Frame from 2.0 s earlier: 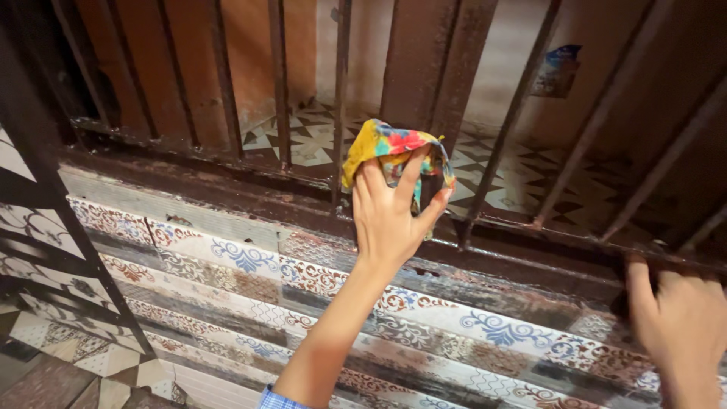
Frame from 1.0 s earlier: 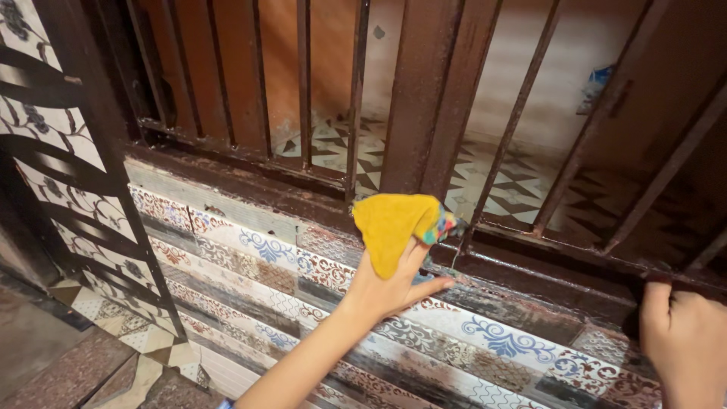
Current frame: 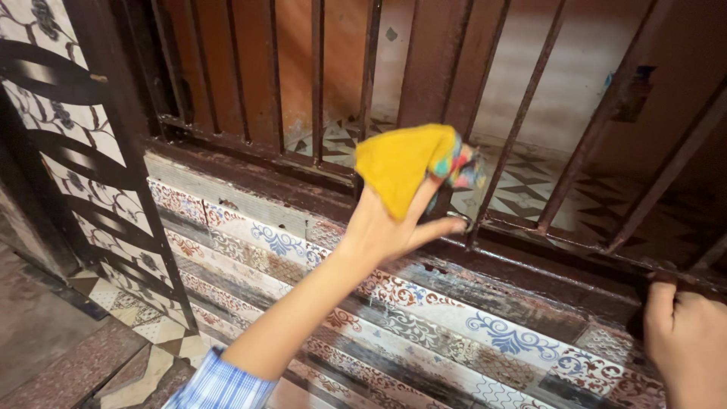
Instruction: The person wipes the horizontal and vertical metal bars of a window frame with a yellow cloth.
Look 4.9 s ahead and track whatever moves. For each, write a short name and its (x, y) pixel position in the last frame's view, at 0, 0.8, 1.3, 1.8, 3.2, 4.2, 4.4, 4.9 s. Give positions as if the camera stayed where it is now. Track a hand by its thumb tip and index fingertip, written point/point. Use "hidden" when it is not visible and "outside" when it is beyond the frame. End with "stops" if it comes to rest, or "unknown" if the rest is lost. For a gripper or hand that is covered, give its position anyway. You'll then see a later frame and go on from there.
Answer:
yellow cloth with multicolored patterned side: (409, 161) (453, 36) (447, 50) (441, 22) hidden (509, 16) (495, 45) (485, 59)
left hand: (461, 228)/(450, 155) (523, 102)/(512, 27) (503, 107)/(488, 35) (504, 51)/(528, 6) (492, 32)/(495, 16) (498, 55)/(488, 36) (481, 105)/(466, 89) (480, 120)/(463, 110)
right hand: (668, 285)/(669, 317) (675, 297)/(677, 329) (672, 299)/(679, 333) (673, 296)/(678, 338) (662, 287)/(668, 335) (669, 293)/(676, 338) stops

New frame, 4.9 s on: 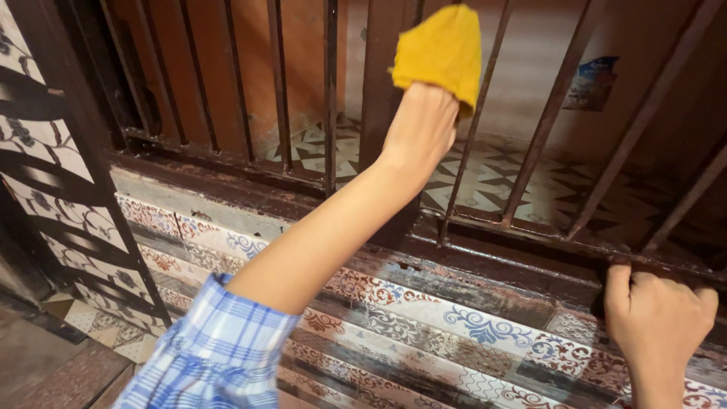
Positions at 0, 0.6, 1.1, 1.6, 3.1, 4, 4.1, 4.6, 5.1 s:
yellow cloth with multicolored patterned side: (440, 57) (428, 123) (434, 75) (417, 169) (404, 225) (496, 269) (505, 256) (502, 258) (485, 254)
left hand: (441, 117)/(423, 108) (424, 176)/(421, 150) (432, 137)/(421, 122) (427, 207)/(426, 178) (465, 264)/(434, 183) (526, 320)/(521, 291) (535, 308)/(529, 275) (534, 307)/(533, 265) (511, 309)/(507, 266)
right hand: (628, 271)/(637, 310) (630, 272)/(637, 309) (632, 275)/(640, 308) (635, 274)/(645, 307) (633, 265)/(641, 311) (631, 267)/(640, 313) (632, 267)/(640, 312) (578, 273)/(578, 252) (499, 253)/(508, 257)

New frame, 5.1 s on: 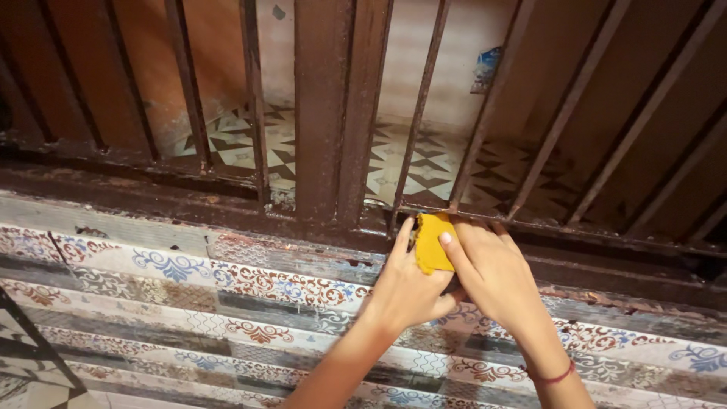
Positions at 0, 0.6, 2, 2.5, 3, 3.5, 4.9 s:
yellow cloth with multicolored patterned side: (434, 241) (395, 238) (402, 245) (408, 247) (421, 248) (419, 245) (454, 244)
left hand: (463, 289)/(455, 249) (403, 145)/(422, 137) (426, 173)/(439, 167) stops
right hand: (450, 238)/(455, 240) (409, 223)/(420, 234) (378, 264)/(403, 237) (379, 271)/(408, 237) (377, 282)/(408, 228) (380, 284)/(412, 227) (419, 268)/(458, 229)

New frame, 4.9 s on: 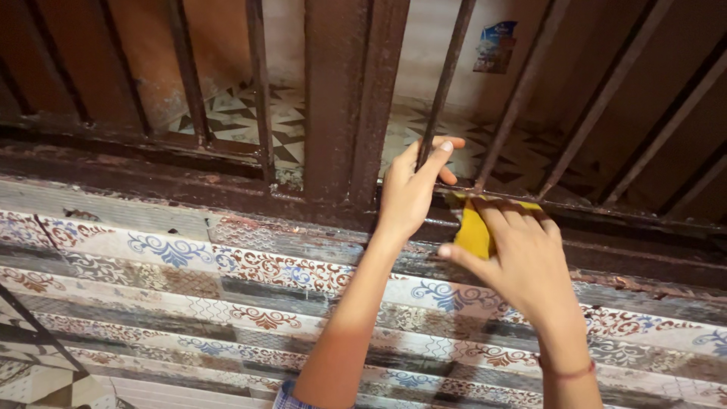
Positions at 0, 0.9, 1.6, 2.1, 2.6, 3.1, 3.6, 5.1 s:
yellow cloth with multicolored patterned side: (479, 227) (513, 232) (575, 244) (598, 246) (620, 247) (649, 253) (655, 246) (555, 217)
right hand: (442, 253)/(482, 211) (519, 231)/(516, 221) (587, 244)/(582, 228) (607, 243)/(604, 231) (633, 245)/(626, 237) (672, 241)/(667, 253) (663, 241)/(669, 256) (557, 221)/(557, 241)

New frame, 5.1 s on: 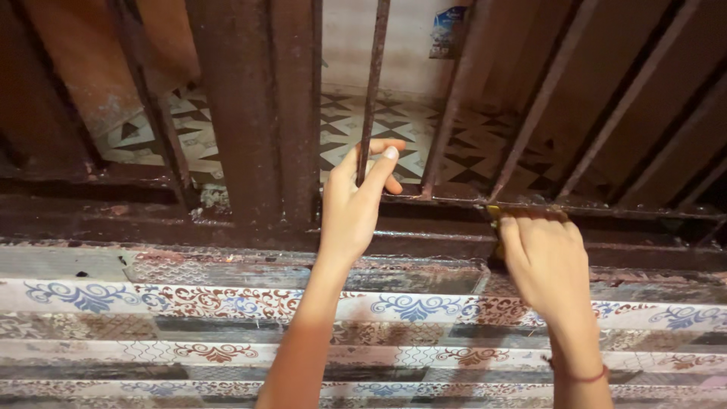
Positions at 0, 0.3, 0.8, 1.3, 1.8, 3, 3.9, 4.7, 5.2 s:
yellow cloth with multicolored patterned side: (505, 216) (457, 232) (414, 239) (420, 230) (426, 223) (439, 235) (561, 228) (594, 227) (589, 222)
left hand: (391, 152)/(400, 144) (390, 156)/(400, 147) (393, 158)/(405, 148) (392, 156)/(405, 149) (395, 158)/(406, 152) (389, 160)/(395, 161) (386, 157)/(387, 168) (388, 156)/(390, 166) (408, 180)/(373, 153)
right hand: (508, 220)/(510, 240) (461, 237)/(462, 229) (403, 241)/(412, 222) (360, 237)/(367, 232) (358, 253)/(375, 231) (408, 267)/(451, 227) (581, 223)/(580, 246) (614, 227)/(611, 238) (612, 216)/(605, 225)

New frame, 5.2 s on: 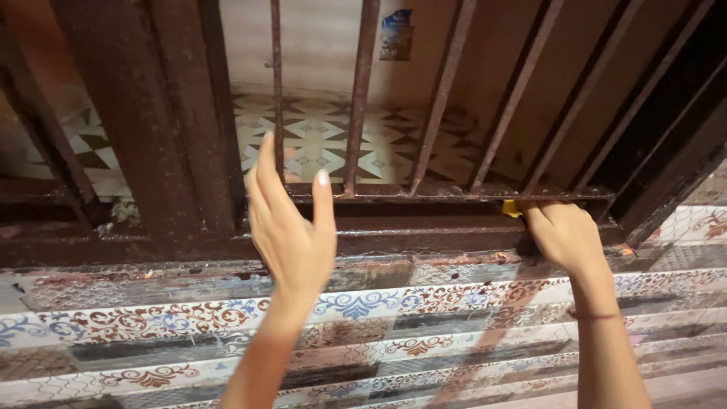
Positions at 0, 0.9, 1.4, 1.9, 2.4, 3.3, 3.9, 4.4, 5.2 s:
yellow cloth with multicolored patterned side: (512, 208) (517, 209) (480, 224) (532, 220) (459, 216) (442, 214) (524, 223) (391, 220) (470, 223)
left hand: (324, 179)/(285, 154) (445, 246)/(411, 203) (451, 235)/(415, 191) (447, 226)/(412, 203) (445, 226)/(414, 200) (449, 230)/(418, 201) (435, 239)/(409, 202) (318, 271)/(269, 214) (308, 270)/(269, 223)
right hand: (529, 201)/(526, 210) (531, 204)/(532, 223) (474, 237)/(476, 207) (530, 233)/(529, 206) (449, 242)/(449, 212) (420, 250)/(420, 214) (546, 227)/(536, 207) (397, 245)/(388, 212) (469, 245)/(478, 214)

